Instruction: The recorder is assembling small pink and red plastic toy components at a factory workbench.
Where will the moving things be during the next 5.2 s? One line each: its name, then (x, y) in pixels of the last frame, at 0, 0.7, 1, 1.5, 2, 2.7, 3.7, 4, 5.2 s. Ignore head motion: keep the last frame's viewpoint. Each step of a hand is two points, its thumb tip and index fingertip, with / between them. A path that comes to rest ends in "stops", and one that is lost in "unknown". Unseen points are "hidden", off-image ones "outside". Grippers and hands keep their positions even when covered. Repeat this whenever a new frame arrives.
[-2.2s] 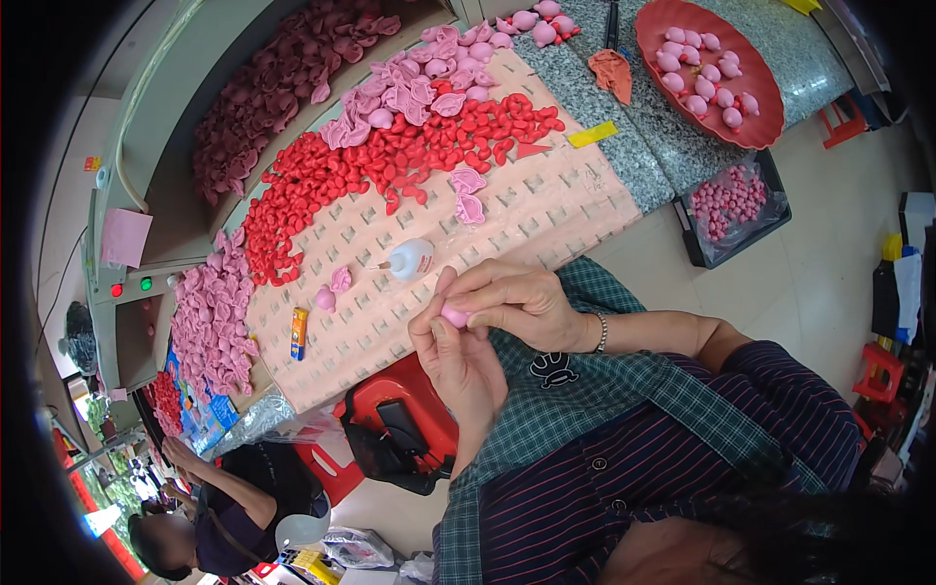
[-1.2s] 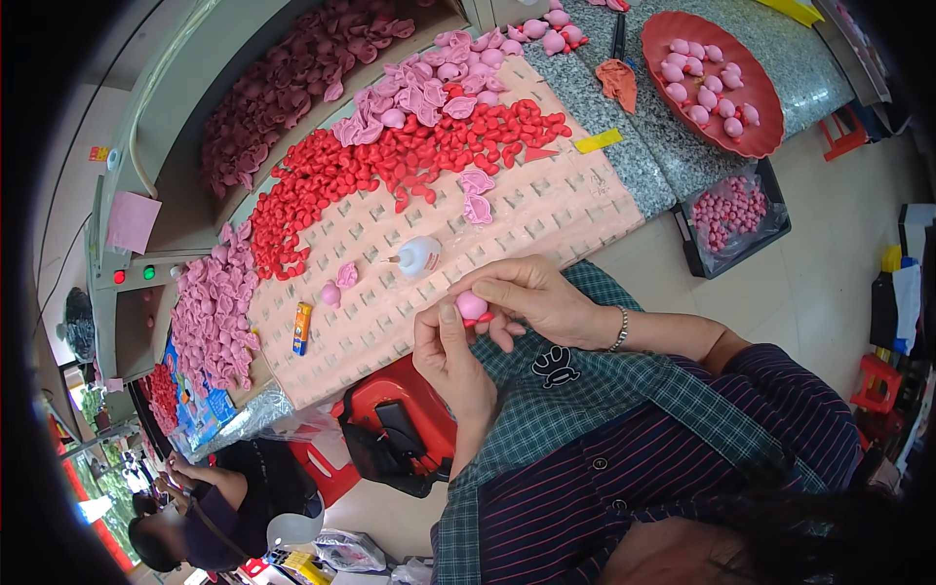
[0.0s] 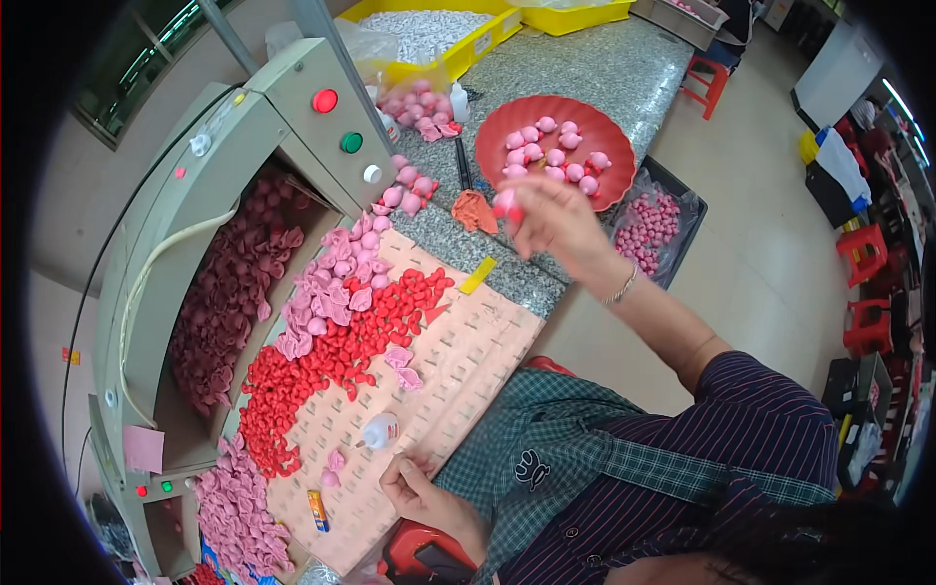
pink round toy with red feet: (507, 205) (502, 222) (505, 200) (512, 149) hidden hidden hidden hidden hidden
pink plastic half shell: (409, 379) (409, 379) (409, 379) (409, 379) (409, 379) hidden (426, 445) (428, 456) (432, 465)
red plastic toy feet piece: hidden hidden hidden hidden hidden hidden (388, 481) (420, 467) (424, 471)
left hand: (402, 463)/(406, 459) (400, 461)/(409, 458) (399, 461)/(406, 459) (405, 457)/(408, 454) (411, 455)/(413, 453) (357, 449)/(351, 444) (395, 485)/(365, 476) (428, 474)/(400, 465) (422, 476)/(412, 459)
right hand: (524, 195)/(503, 193) (514, 198)/(493, 218) (514, 183)/(498, 195) (513, 161)/(513, 145) (382, 260)/(374, 248) (422, 384)/(408, 378) (430, 447)/(416, 445) (436, 461)/(424, 459) (442, 475)/(426, 466)

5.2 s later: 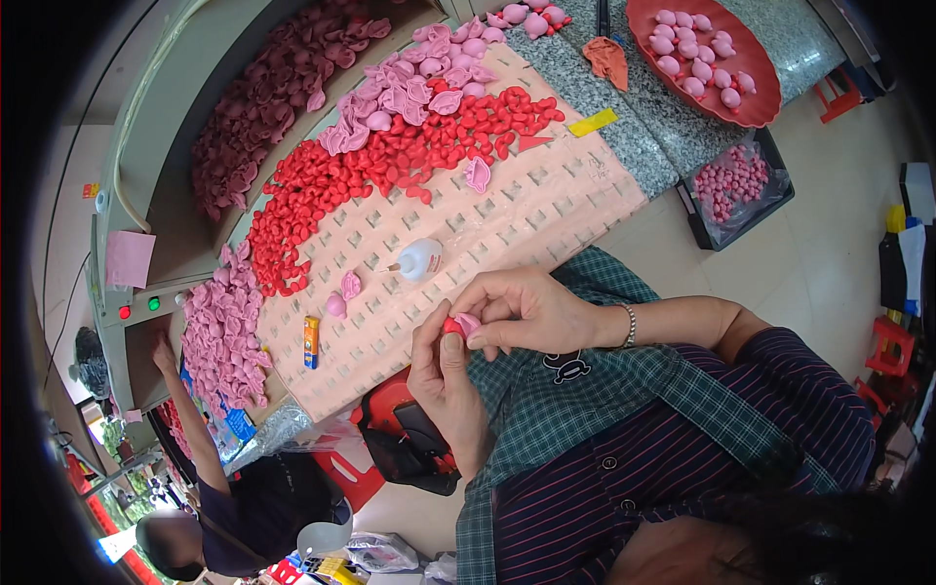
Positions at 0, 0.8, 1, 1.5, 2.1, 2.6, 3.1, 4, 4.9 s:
pink plastic half shell: (468, 323) (469, 325) (470, 328) (472, 319) (470, 318) (481, 325) (493, 308) (486, 305) (479, 329)
red plastic toy feet piece: (453, 328) (452, 328) (452, 331) (459, 323) (457, 321) (464, 334) (479, 320) (473, 322) (465, 339)
left hand: (450, 334)/(443, 309) (449, 335)/(441, 312) (450, 336)/(443, 316) (462, 333)/(448, 314) (459, 333)/(449, 310) (475, 336)/(461, 321) (505, 335)/(466, 316) (480, 337)/(466, 328) (479, 338)/(452, 319)
right hand: (477, 339)/(461, 323) (480, 346)/(463, 327) (480, 345)/(462, 326) (480, 338)/(470, 324) (479, 325)/(462, 320) (488, 337)/(461, 320) (497, 327)/(477, 309) (489, 322)/(472, 319) (489, 333)/(470, 323)

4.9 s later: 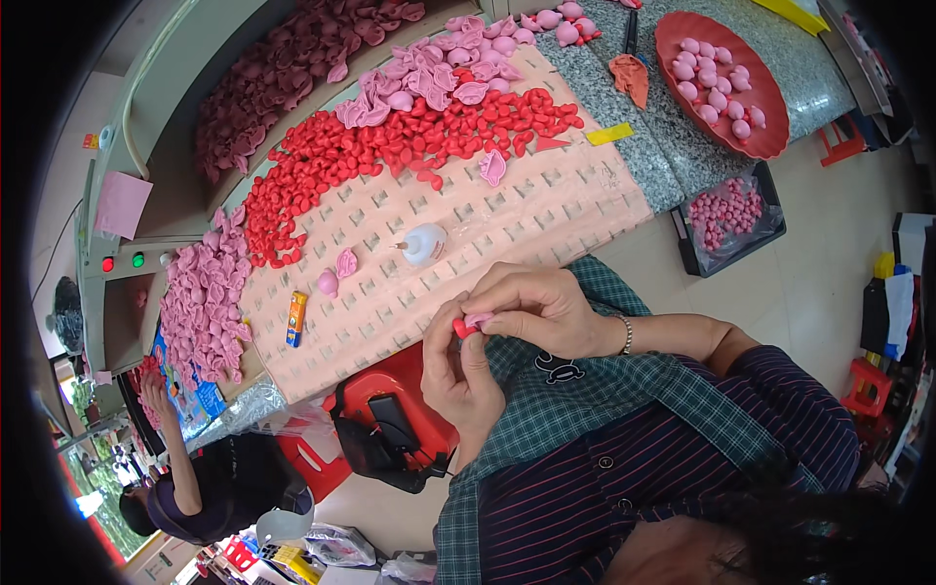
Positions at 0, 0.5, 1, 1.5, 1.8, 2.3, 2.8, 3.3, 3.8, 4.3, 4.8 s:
pink plastic half shell: (478, 319) (475, 312) (483, 297) (485, 311) (479, 295) (463, 303) (464, 293) (489, 244) (484, 234) (473, 237) (462, 253)
red plastic toy feet piece: (464, 328) (459, 317) (478, 309) (493, 302) (479, 308) (443, 309) (459, 307) (493, 261) (489, 252) (479, 254) (469, 271)
white squeeze glue bottle: (423, 244) (423, 244) (423, 244) (423, 244) (423, 244) (423, 244) (423, 244) (423, 244) (415, 264) (404, 315) (400, 329)
left hand: (476, 329)/(451, 307) (467, 323)/(452, 302) (498, 314)/(457, 290) (507, 312)/(464, 291) (501, 313)/(465, 296) (455, 316)/(432, 296) (475, 311)/(443, 300) (434, 296)/(398, 286) (429, 265)/(390, 243) (387, 321)/(394, 289) (390, 328)/(395, 301)
right hand: (490, 324)/(472, 311) (486, 322)/(470, 307) (484, 288)/(466, 279) (487, 301)/(465, 303) (489, 289)/(466, 285) (484, 317)/(446, 282) (485, 297)/(453, 274) (512, 242)/(472, 230) (511, 230)/(471, 211) (500, 234)/(455, 223) (486, 248)/(445, 240)

